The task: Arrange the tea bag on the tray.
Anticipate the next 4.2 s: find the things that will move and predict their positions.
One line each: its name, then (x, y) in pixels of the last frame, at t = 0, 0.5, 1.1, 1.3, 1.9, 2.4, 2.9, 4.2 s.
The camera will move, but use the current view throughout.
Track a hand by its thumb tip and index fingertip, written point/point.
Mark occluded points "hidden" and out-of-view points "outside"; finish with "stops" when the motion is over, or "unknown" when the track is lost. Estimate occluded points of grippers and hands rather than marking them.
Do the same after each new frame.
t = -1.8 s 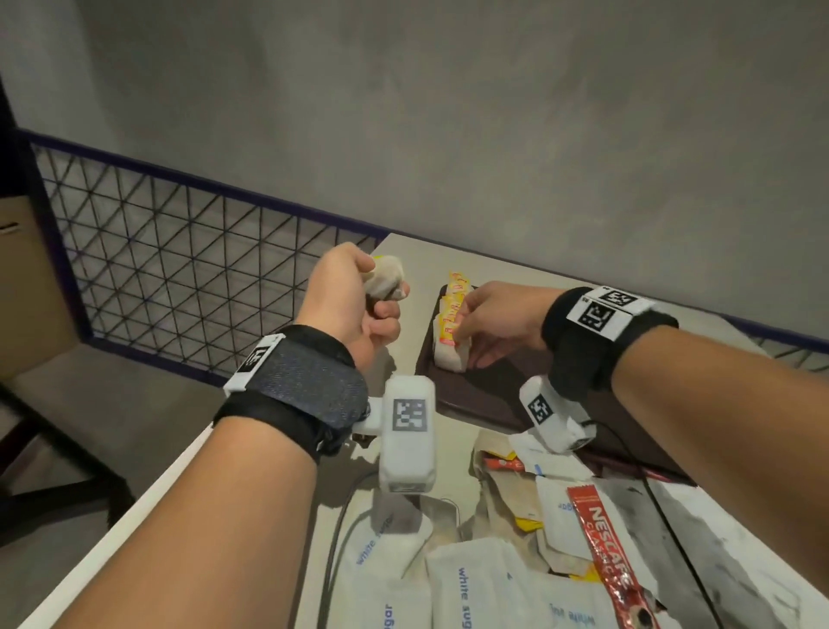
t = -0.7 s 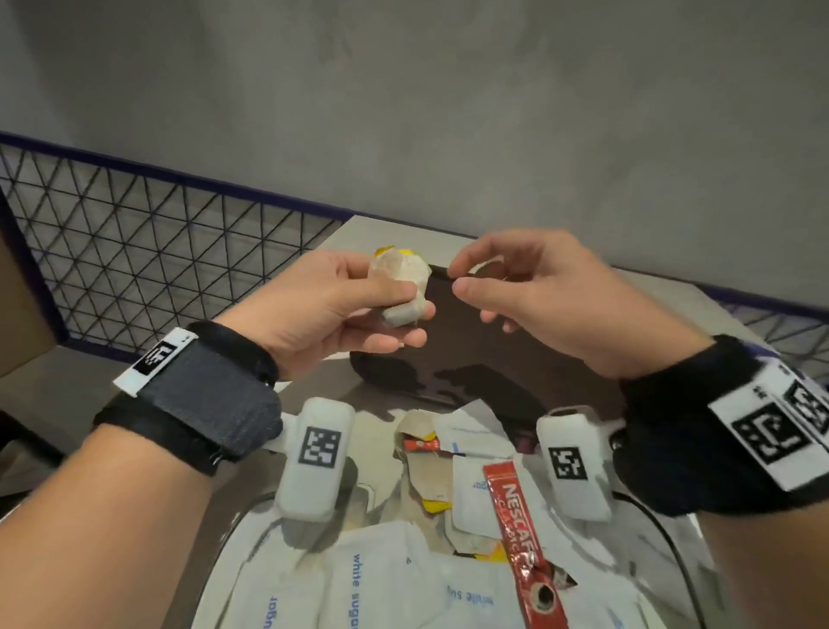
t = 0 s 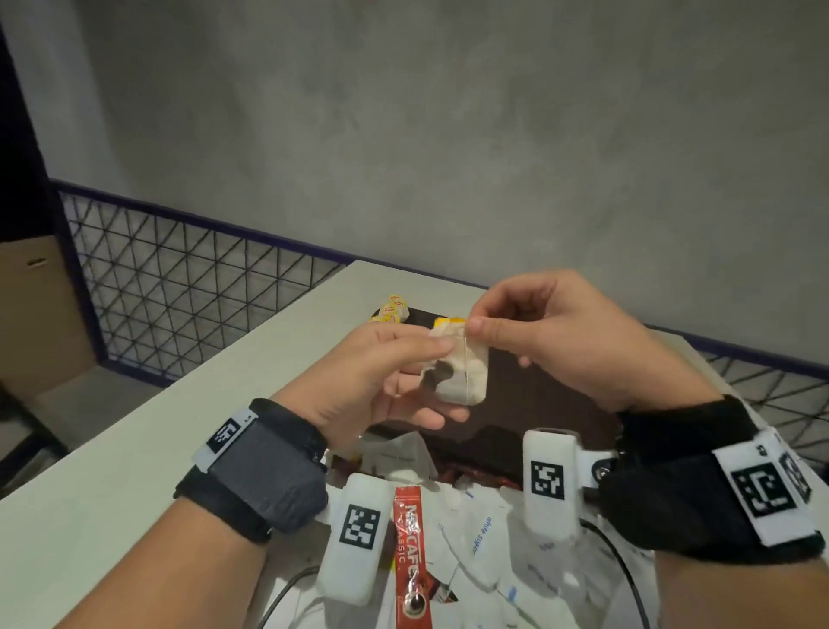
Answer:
tea bag with yellow tag: (459, 362) (460, 357) (461, 331) (456, 313) (436, 342) (433, 335) (441, 338) (417, 318)
left hand: (467, 345)/(473, 360) (456, 346)/(470, 357) (453, 328)/(435, 305) (460, 344)/(450, 310) (430, 328)/(435, 327) (420, 317)/(429, 315) (430, 322)/(438, 313) (290, 273)/(291, 275)
right hand: (465, 323)/(470, 334) (464, 320)/(469, 332) (474, 315)/(472, 330) (465, 303)/(462, 320) (470, 324)/(450, 335) (442, 307)/(447, 312) (450, 318)/(456, 315) (432, 327)/(434, 324)

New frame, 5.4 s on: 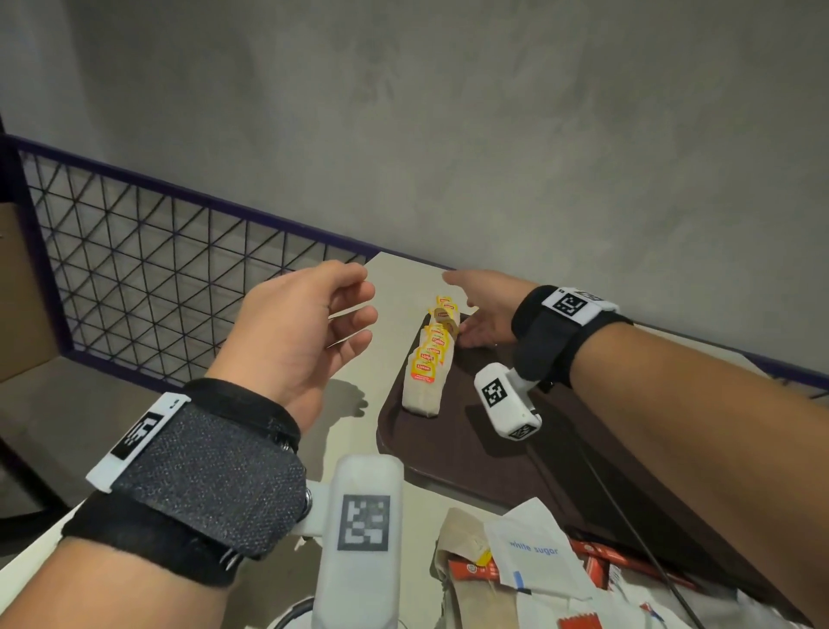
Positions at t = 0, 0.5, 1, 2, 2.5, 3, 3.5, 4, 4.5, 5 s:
tea bag with yellow tag: hidden hidden (483, 337) (474, 324) stops
tea bag with yellow tag: (462, 534) (462, 534) (462, 534) (462, 534) (462, 534) (480, 539) (500, 544) (537, 509) (677, 502) (628, 449)
tea bag with yellow tag: hidden hidden hidden hidden hidden hidden hidden (568, 572) (696, 539) (682, 579)
left hand: (360, 265)/(367, 268) (361, 265)/(371, 268) (362, 268)/(369, 269) (366, 274)/(372, 276) (379, 276)/(386, 282) (409, 285)/(414, 291) (411, 287)/(415, 291) (469, 273)/(476, 287) (731, 439)/(749, 488) (658, 424)/(653, 437)
right hand: (442, 280)/(462, 304) (434, 279)/(457, 300) (420, 286)/(435, 308) (488, 339)/(489, 314) (495, 344)/(491, 334) outside/(460, 554) (463, 580)/(470, 569) (563, 519)/(575, 555) (713, 482)/(705, 513) (777, 493)/(708, 440)

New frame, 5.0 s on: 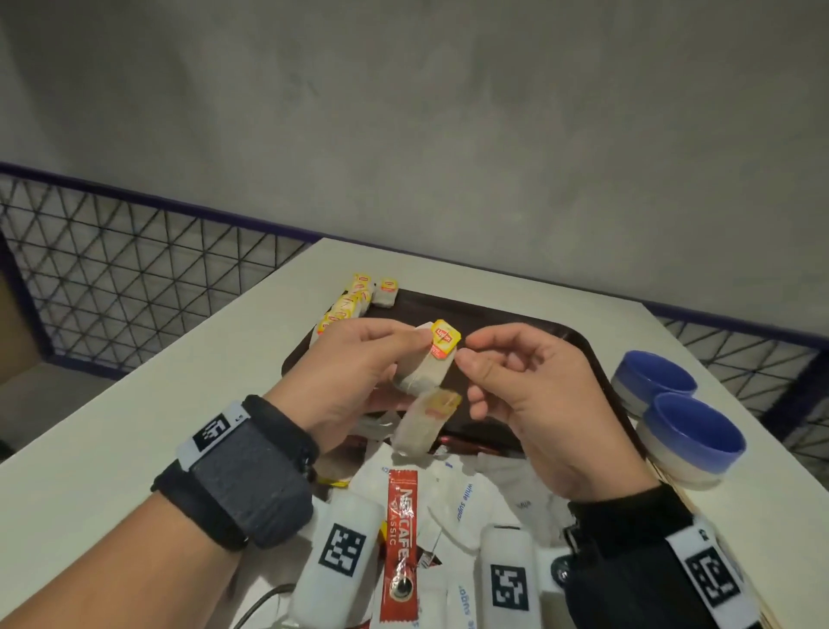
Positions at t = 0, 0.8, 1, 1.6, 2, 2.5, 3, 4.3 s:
tea bag with yellow tag: (429, 358) (417, 344) (414, 342) (414, 341) (426, 359) (439, 368) (435, 363) (439, 379)
tea bag with yellow tag: (425, 421) (417, 430) (416, 432) (429, 406) (438, 404) (448, 382) (442, 370) (442, 385)
left hand: (434, 336)/(442, 347) (415, 320)/(422, 324) (412, 318)/(418, 321) (409, 320)/(416, 324) (423, 337)/(421, 327) (447, 358)/(451, 334) (433, 348)/(442, 329) (444, 346)/(454, 336)
right hand: (470, 362)/(465, 343) (458, 419)/(431, 393) (436, 431)/(417, 427) (444, 397)/(439, 367) (462, 374)/(458, 330) (467, 350)/(481, 331) (476, 346)/(474, 342) (472, 354)/(473, 326)

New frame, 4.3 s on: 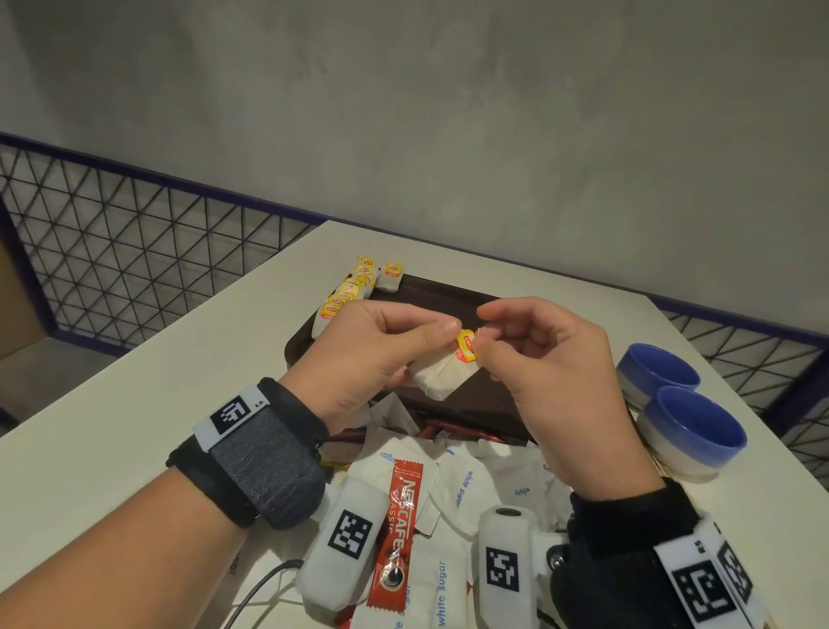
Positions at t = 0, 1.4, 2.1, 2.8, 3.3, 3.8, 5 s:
tea bag with yellow tag: (443, 364) (458, 353) (443, 346) (433, 289) (386, 285) stops
tea bag with yellow tag: (447, 370) (460, 355) (446, 348) (432, 292) (384, 287) stops
left hand: (450, 331)/(460, 322) (444, 329)/(465, 318) (443, 319)/(456, 311) (256, 208)/(265, 218) (241, 218)/(249, 229) (238, 220)/(244, 228) (259, 232)/(263, 240)
right hand: (477, 340)/(479, 312) (489, 330)/(486, 322) (473, 326)/(469, 326) (440, 274)/(445, 276) (397, 284)/(393, 284) (371, 290)/(392, 282) (283, 514)/(292, 467)

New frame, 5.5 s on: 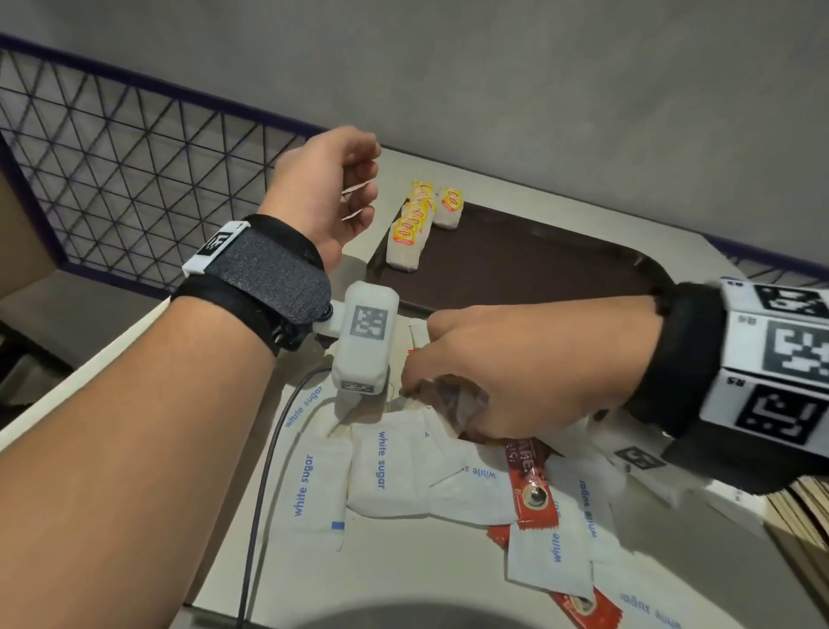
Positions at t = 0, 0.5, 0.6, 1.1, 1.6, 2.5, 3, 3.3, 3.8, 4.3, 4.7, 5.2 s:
bunch of tea bags: (453, 399) (467, 365) (478, 315) (624, 280) (577, 308) (572, 299) (570, 301) (560, 286) (559, 272) (542, 266) (540, 276) (554, 307)
tea bag with yellow tag: hidden hidden hidden hidden hidden (656, 247) (641, 269) (638, 261) (648, 299) (628, 326) (645, 344) (635, 348)
tea bag with yellow tag: hidden hidden hidden hidden hidden hidden (596, 313) (598, 301) (598, 285) (634, 280) (635, 296) (628, 309)
left hand: (374, 143)/(380, 152) (361, 131)/(367, 140) (367, 125)/(372, 134) (683, 183)/(645, 215) (634, 269)/(626, 288) (623, 257)/(614, 281) (599, 260)/(592, 268) (591, 256)/(578, 247) (599, 243)/(580, 232) (583, 236)/(576, 229) (589, 231)/(592, 217) (644, 259)/(625, 282)
right hand: (456, 413)/(392, 386) (463, 396)/(456, 362) (465, 362)/(465, 322) (667, 264)/(608, 249) (603, 302)/(616, 257) (637, 253)/(625, 248) (639, 265)/(656, 239) (657, 251)/(679, 229) (667, 260)/(661, 268) (650, 259)/(640, 279) (644, 271)/(641, 294) (634, 268)/(617, 296)

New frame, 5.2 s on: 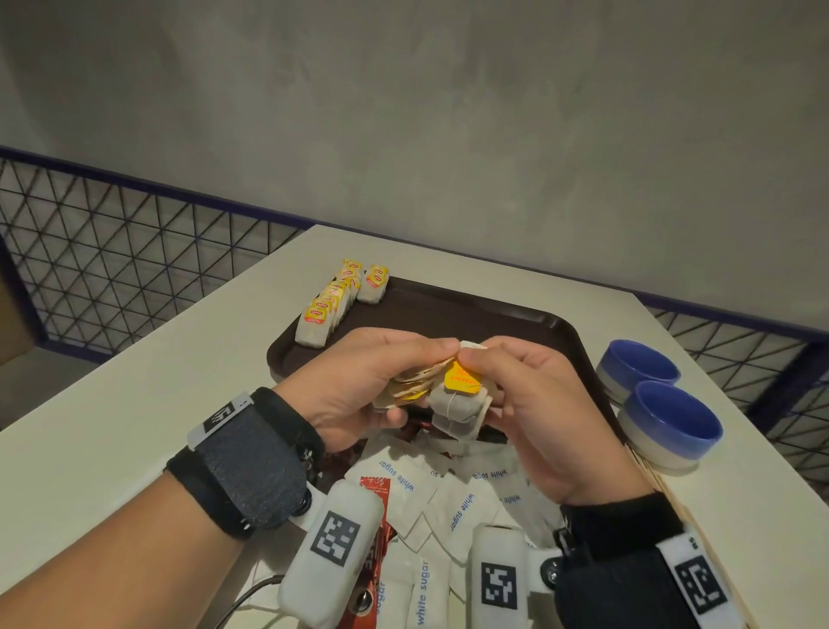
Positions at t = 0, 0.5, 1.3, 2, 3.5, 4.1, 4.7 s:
bunch of tea bags: (412, 384) (401, 357) (396, 353) (395, 350) (403, 364) (404, 384) (408, 379)
tea bag with yellow tag: (466, 423) (474, 382) (468, 383) (478, 380) (485, 389) (485, 411) hidden
tea bag with yellow tag: (459, 386) (445, 348) (436, 349) (441, 348) (454, 365) (456, 393) (455, 386)
left hand: (459, 343)/(463, 360) (433, 322)/(438, 334) (431, 327)/(431, 342) (431, 327)/(435, 340) (444, 346)/(451, 351) (454, 358)/(456, 378) (455, 358)/(467, 356)
right hand: (461, 349)/(451, 375) (479, 326)/(466, 357) (449, 373)/(431, 336) (457, 365)/(445, 341) (483, 340)/(476, 339) (475, 360)/(459, 373) (484, 365)/(457, 361)

